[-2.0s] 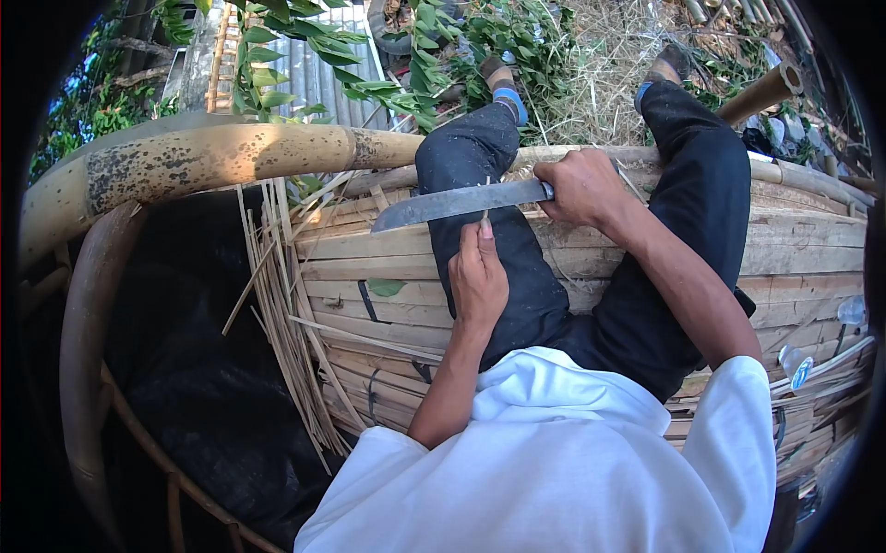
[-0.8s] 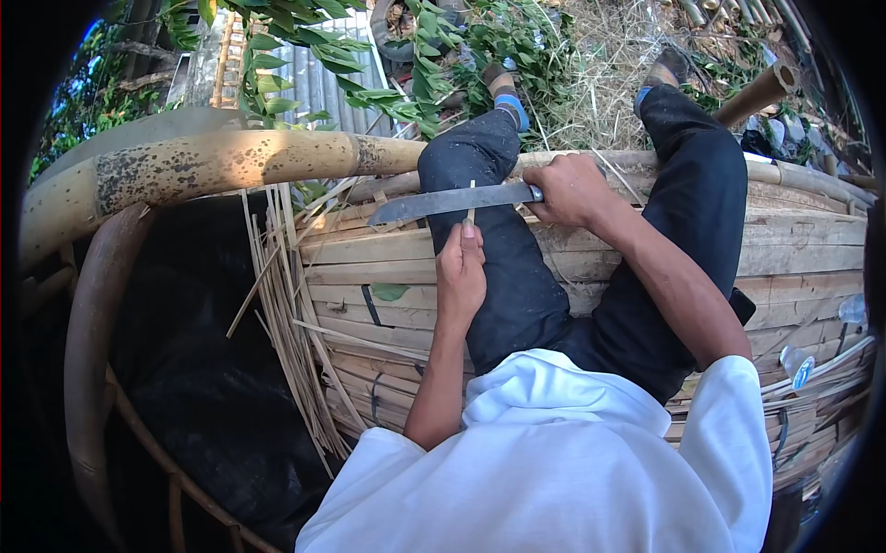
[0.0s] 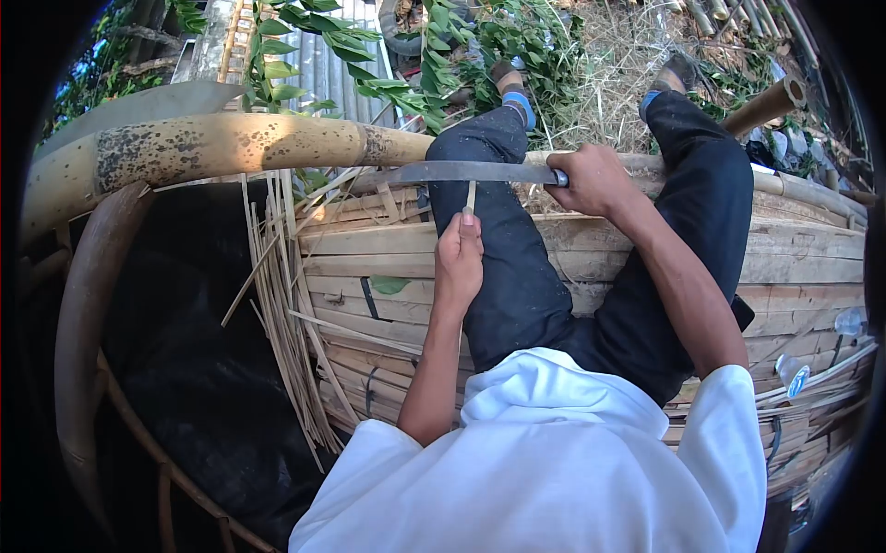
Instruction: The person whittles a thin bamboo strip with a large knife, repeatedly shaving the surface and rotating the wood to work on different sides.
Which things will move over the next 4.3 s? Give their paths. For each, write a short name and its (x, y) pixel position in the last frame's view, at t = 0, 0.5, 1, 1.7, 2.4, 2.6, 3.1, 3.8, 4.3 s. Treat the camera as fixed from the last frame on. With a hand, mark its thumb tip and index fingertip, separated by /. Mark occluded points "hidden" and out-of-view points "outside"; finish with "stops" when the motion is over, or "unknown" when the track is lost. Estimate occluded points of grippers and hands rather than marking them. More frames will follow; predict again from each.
large steel knife: (485, 171) (482, 191) (483, 198) (496, 143) (476, 201) (475, 200) (508, 154) (473, 186) (478, 198)
thin bamboo strip: (471, 202) (474, 206) (478, 209) (470, 205) (475, 211) (475, 211) (469, 213) (477, 199) (483, 184)
left hand: (467, 208)/(481, 229) (471, 209)/(483, 232) (476, 213)/(482, 234) (465, 211)/(479, 236) (468, 213)/(485, 229) (471, 213)/(485, 230) (481, 221)/(481, 231) (478, 204)/(485, 212) (481, 204)/(489, 220)
right hand: (553, 179)/(555, 168) (546, 198)/(543, 183) (551, 199)/(550, 187) (557, 162)/(556, 151) (539, 208)/(539, 190) (537, 208)/(537, 193) (565, 179)/(573, 173) (541, 198)/(541, 184) (544, 201)/(542, 185)

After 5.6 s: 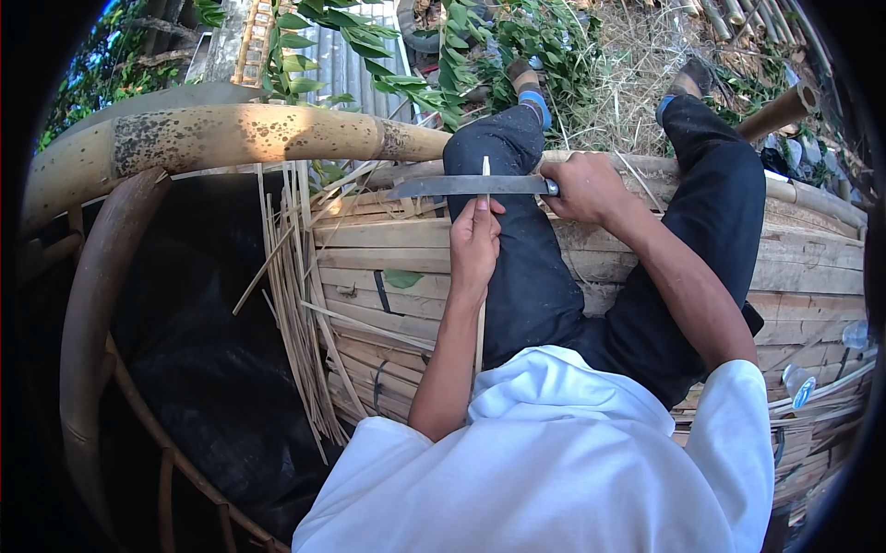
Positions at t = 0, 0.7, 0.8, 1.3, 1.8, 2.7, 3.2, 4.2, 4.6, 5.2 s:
large steel knife: (489, 184) (495, 189) (540, 121) (496, 169) (501, 180) (488, 187) (496, 165) (486, 194) (546, 67) (500, 199)
thin bamboo strip: (486, 195) (496, 199) (480, 196) (505, 188) (504, 194) (496, 197) (496, 193) (497, 204) (512, 200) (506, 183)
left hand: (482, 193)/(503, 209) (494, 197)/(499, 218) (491, 203)/(498, 223) (501, 197)/(507, 210) (504, 203)/(505, 218) (497, 203)/(503, 212) (495, 202)/(497, 214) (490, 200)/(506, 217) (506, 209)/(518, 225) (502, 203)/(513, 218)
right hand: (552, 191)/(553, 178) (566, 190)/(566, 180) (590, 155)/(596, 151) (562, 185)/(565, 179) (571, 190)/(573, 182) (557, 204)/(561, 191) (570, 181)/(575, 174) (550, 201)/(548, 185) (592, 114)/(597, 113) (563, 201)/(563, 189)

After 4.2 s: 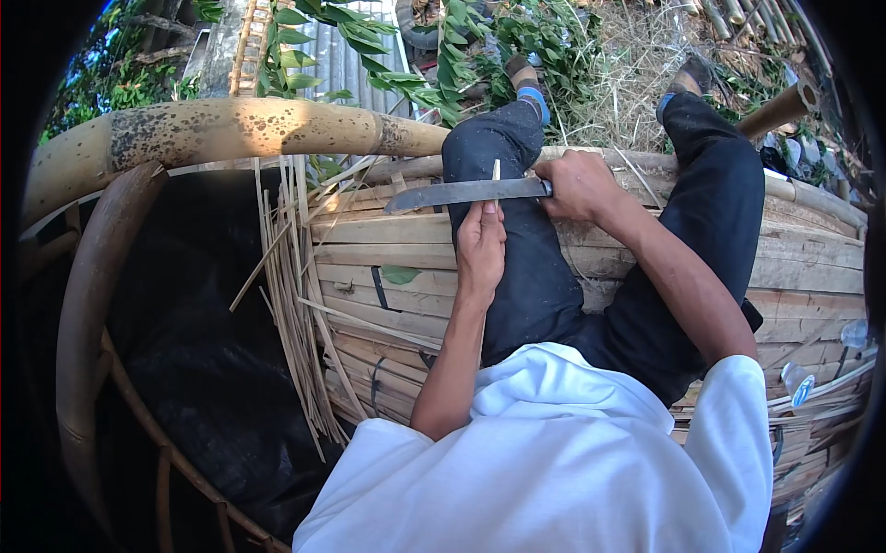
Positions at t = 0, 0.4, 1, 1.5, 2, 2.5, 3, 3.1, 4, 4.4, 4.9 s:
large steel knife: (485, 189) (546, 62) (499, 194) (550, 69) (509, 181) (513, 174) (527, 113) (510, 157) (564, 53) (492, 164) (503, 175)
thin bamboo strip: (496, 199) (511, 194) (505, 177) (499, 197) (504, 195) (498, 193) (505, 192) (507, 189) (478, 190) (497, 183) (509, 189)
left hand: (489, 195)/(505, 212) (505, 203)/(518, 220) (501, 197)/(513, 213) (494, 196)/(508, 212) (501, 203)/(513, 215) (495, 200)/(507, 217) (501, 202)/(514, 213) (502, 201)/(516, 213) (479, 197)/(491, 205) (498, 194)/(499, 191) (508, 198)/(507, 200)
right hand: (549, 196)/(548, 180) (591, 110)/(597, 109) (562, 196)/(563, 184) (599, 107)/(604, 105) (570, 188)/(573, 179) (573, 178)/(573, 168) (579, 146)/(577, 137) (570, 172)/(568, 161) (597, 101)/(601, 102) (559, 182)/(559, 171) (569, 185)/(570, 176)

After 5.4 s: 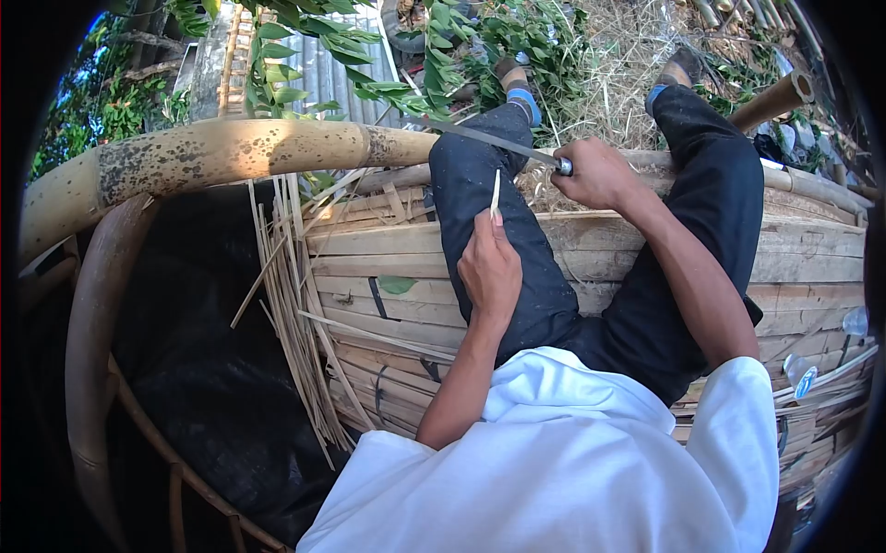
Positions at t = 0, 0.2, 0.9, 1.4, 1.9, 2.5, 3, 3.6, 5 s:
large steel knife: (501, 144) (490, 181) (555, 65) (484, 191) (484, 193) (543, 69) (483, 197) (543, 68) (484, 184)
left hand: (497, 212)/(494, 215) (500, 211)/(499, 213) (493, 212)/(493, 216) (499, 211)/(496, 217) (502, 208)/(501, 221) (497, 207)/(496, 224) (498, 208)/(496, 213) (500, 216)/(501, 232) (504, 211)/(502, 224)
right hand: (560, 170)/(563, 169) (557, 197)/(561, 192) (597, 113)/(602, 114) (551, 202)/(552, 191) (549, 202)/(553, 194) (597, 112)/(605, 112) (547, 204)/(553, 194) (598, 105)/(604, 102) (554, 196)/(560, 185)

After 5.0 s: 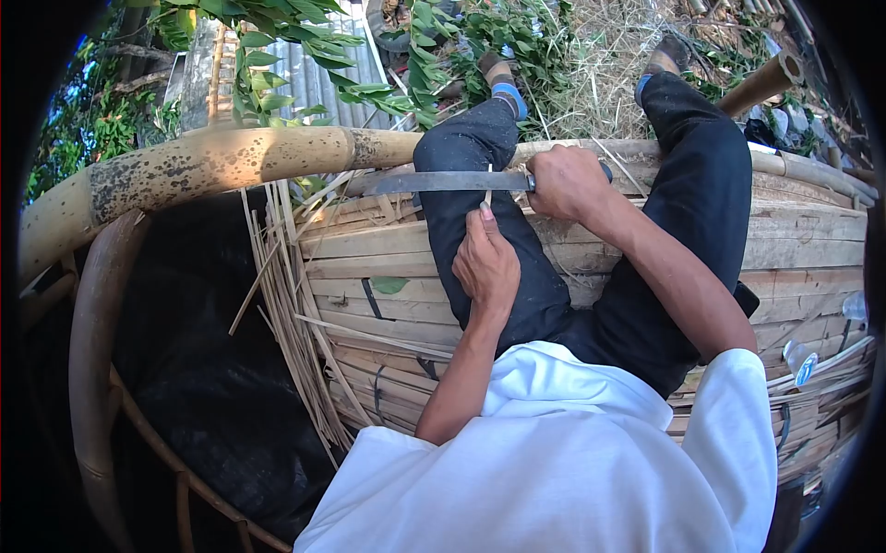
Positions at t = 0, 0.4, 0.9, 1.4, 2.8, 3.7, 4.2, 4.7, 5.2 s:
large steel knife: (468, 181) (475, 170) (487, 119) (456, 177) (486, 106) (499, 98) (480, 141) (464, 197) (489, 115)
thin bamboo strip: (489, 196) (493, 193) (474, 187) (485, 189) (468, 190) (494, 206) (490, 187) (488, 205) (486, 185)
left hand: (488, 207)/(487, 221) (489, 197)/(488, 214) (472, 201)/(476, 213) (484, 194)/(484, 202) (457, 194)/(480, 214) (472, 207)/(488, 237) (476, 195)/(492, 223) (477, 198)/(496, 225) (477, 195)/(495, 208)
right hand: (539, 190)/(545, 178) (554, 172)/(559, 164) (546, 152)/(549, 141) (524, 184)/(526, 170) (539, 142)/(541, 131) (547, 136)/(553, 133) (531, 153)/(536, 142) (526, 184)/(527, 171) (545, 151)/(548, 141)

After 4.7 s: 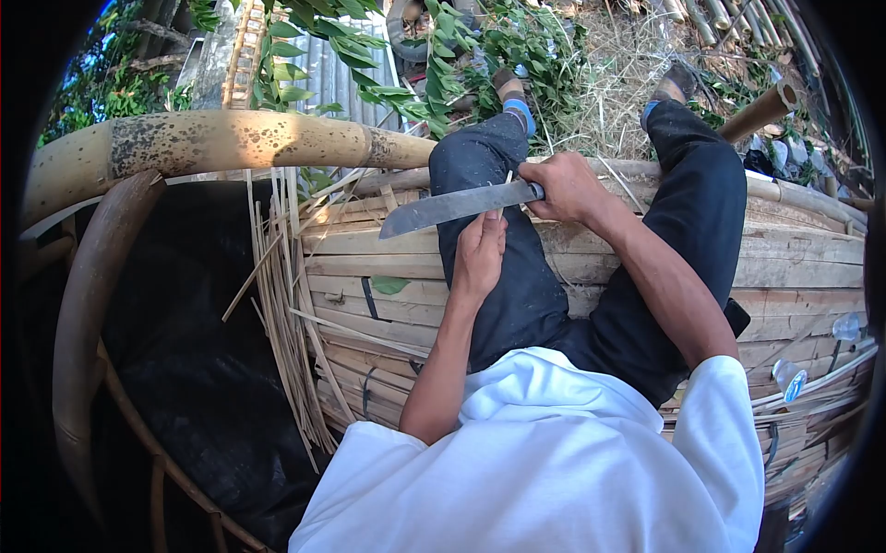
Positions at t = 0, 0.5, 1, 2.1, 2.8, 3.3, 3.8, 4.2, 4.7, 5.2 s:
large steel knife: (476, 200) (506, 125) (472, 192) (482, 177) (528, 78) (484, 185) (536, 63) (516, 105) (478, 188) (487, 177)
thin bamboo strip: (500, 209) (499, 190) (496, 207) (506, 195) (507, 196) (512, 201) (503, 194) (506, 190) (505, 199) (501, 187)
left hand: (491, 200)/(505, 229) (490, 198)/(506, 212) (503, 207)/(501, 194) (510, 208)/(501, 192) (506, 209)/(503, 194) (512, 212)/(509, 195) (504, 208)/(503, 192) (512, 207)/(509, 193) (504, 205)/(509, 207) (498, 201)/(502, 208)
right hand: (535, 193)/(537, 181) (555, 163)/(559, 154) (535, 196)/(539, 182) (543, 192)/(547, 181) (571, 125)/(574, 120) (544, 191)/(545, 181) (575, 109)/(579, 107) (563, 147)/(564, 142) (537, 196)/(541, 183) (550, 183)/(547, 172)

